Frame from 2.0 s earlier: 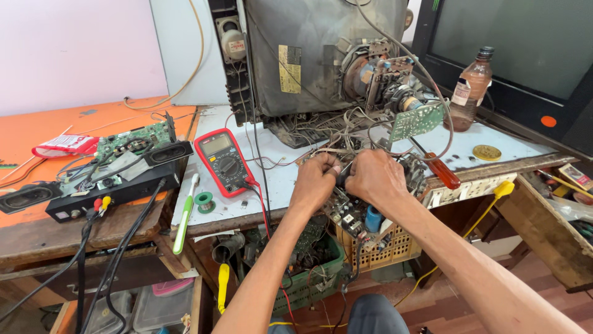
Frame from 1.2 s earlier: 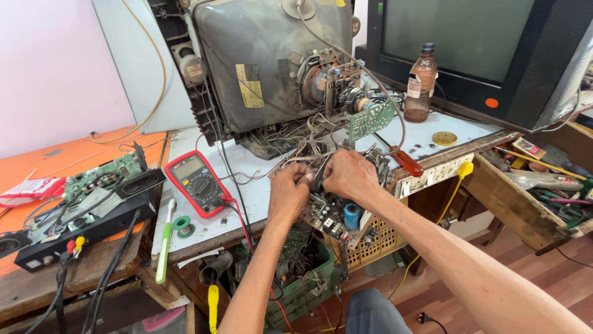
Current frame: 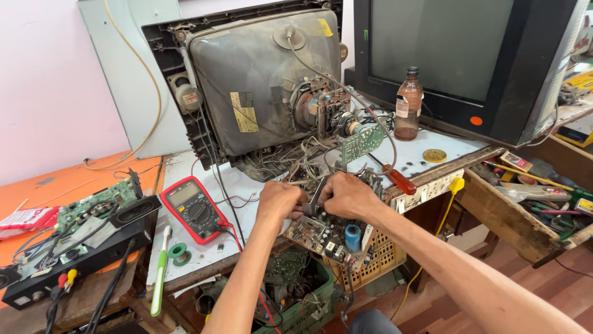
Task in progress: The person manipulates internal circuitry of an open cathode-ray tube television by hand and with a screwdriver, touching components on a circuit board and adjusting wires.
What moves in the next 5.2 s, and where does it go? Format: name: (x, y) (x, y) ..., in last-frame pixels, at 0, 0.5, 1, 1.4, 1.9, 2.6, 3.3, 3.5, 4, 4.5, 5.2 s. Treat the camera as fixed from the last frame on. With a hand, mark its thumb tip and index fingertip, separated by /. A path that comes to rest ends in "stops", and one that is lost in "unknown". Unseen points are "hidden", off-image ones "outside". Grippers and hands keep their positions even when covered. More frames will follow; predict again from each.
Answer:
long screwdriver with red-orange handle: (389, 171) (389, 171) (389, 171) (389, 171) (389, 171) (389, 171) (389, 171) (389, 171) (415, 169) (531, 264) (433, 282)
left hand: (302, 195)/(305, 198) (312, 198)/(304, 199) (311, 199)/(305, 199) (311, 201)/(304, 200) (311, 198)/(307, 199) (308, 208)/(308, 197) (314, 209)/(307, 198) stops
right hand: (330, 206)/(323, 204) (324, 204)/(324, 201) (326, 203)/(326, 201) (326, 203)/(326, 202) (325, 203)/(326, 200) (330, 206)/(328, 203) (428, 216)/(421, 208) (427, 195)/(440, 179) (439, 183)/(447, 172) (523, 284)/(516, 279) (500, 295)/(471, 274)

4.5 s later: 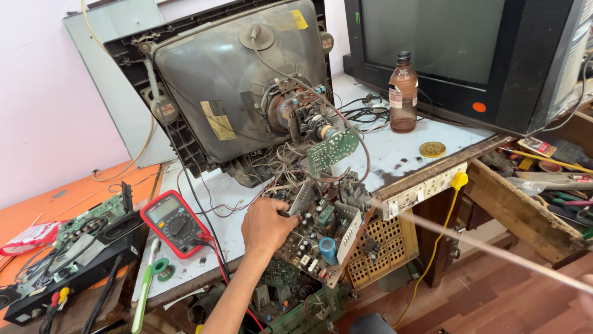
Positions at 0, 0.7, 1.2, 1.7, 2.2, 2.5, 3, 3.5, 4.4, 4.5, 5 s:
long screwdriver with red-orange handle: (537, 269) (424, 292) (419, 303) (415, 303) (413, 305) (413, 308) (410, 314) (404, 313) (412, 301) (412, 302) (411, 296)
left hand: (296, 222)/(286, 210) (296, 222)/(288, 209) (294, 222)/(287, 209) (295, 222)/(287, 209) (294, 221)/(288, 209) (295, 221)/(288, 210) (298, 219)/(292, 212) (298, 220)/(293, 213) (287, 221)/(288, 211) (286, 216)/(286, 211) (284, 203)/(283, 209)
right hand: (523, 295)/(517, 288) (489, 312)/(457, 288) (454, 302)/(423, 290) (452, 301)/(421, 290) (446, 303)/(418, 293) (445, 309)/(417, 293) (443, 304)/(420, 289) (429, 292)/(413, 275) (445, 296)/(421, 290) (444, 298)/(422, 291) (456, 303)/(431, 288)

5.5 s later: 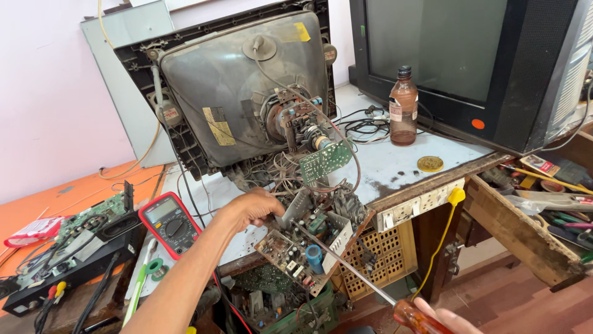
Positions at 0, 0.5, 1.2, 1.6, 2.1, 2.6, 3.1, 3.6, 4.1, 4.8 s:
long screwdriver with red-orange handle: (397, 306) (398, 307) (395, 300) (397, 299) (394, 298) (398, 297) stops
right hand: (461, 328)/(434, 305) (446, 312)/(420, 298) (439, 307)/(413, 295) (438, 307)/(412, 295) (453, 314)/(424, 296) (451, 305)/(424, 290) (460, 304)/(431, 289) (481, 313)/(449, 290) (496, 322)/(453, 292) (510, 304)/(447, 288)

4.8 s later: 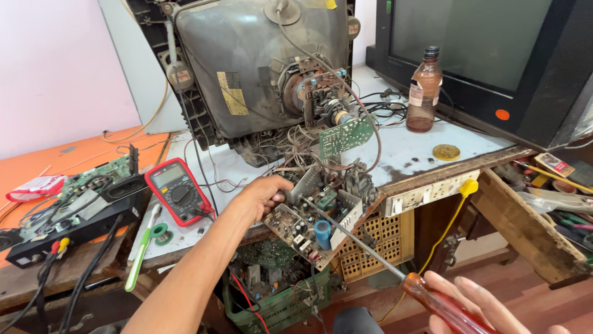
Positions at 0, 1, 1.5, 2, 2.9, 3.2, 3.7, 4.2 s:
long screwdriver with red-orange handle: (408, 280) (410, 274) (411, 295) (412, 287) (409, 283) (410, 280) stops
right hand: (526, 299)/(458, 278) (475, 311)/(477, 293) outside/(433, 290) (426, 320)/(432, 283) (437, 323)/(429, 287) (422, 304)/(432, 288) (446, 327)/(423, 268) (429, 311)/(428, 272)

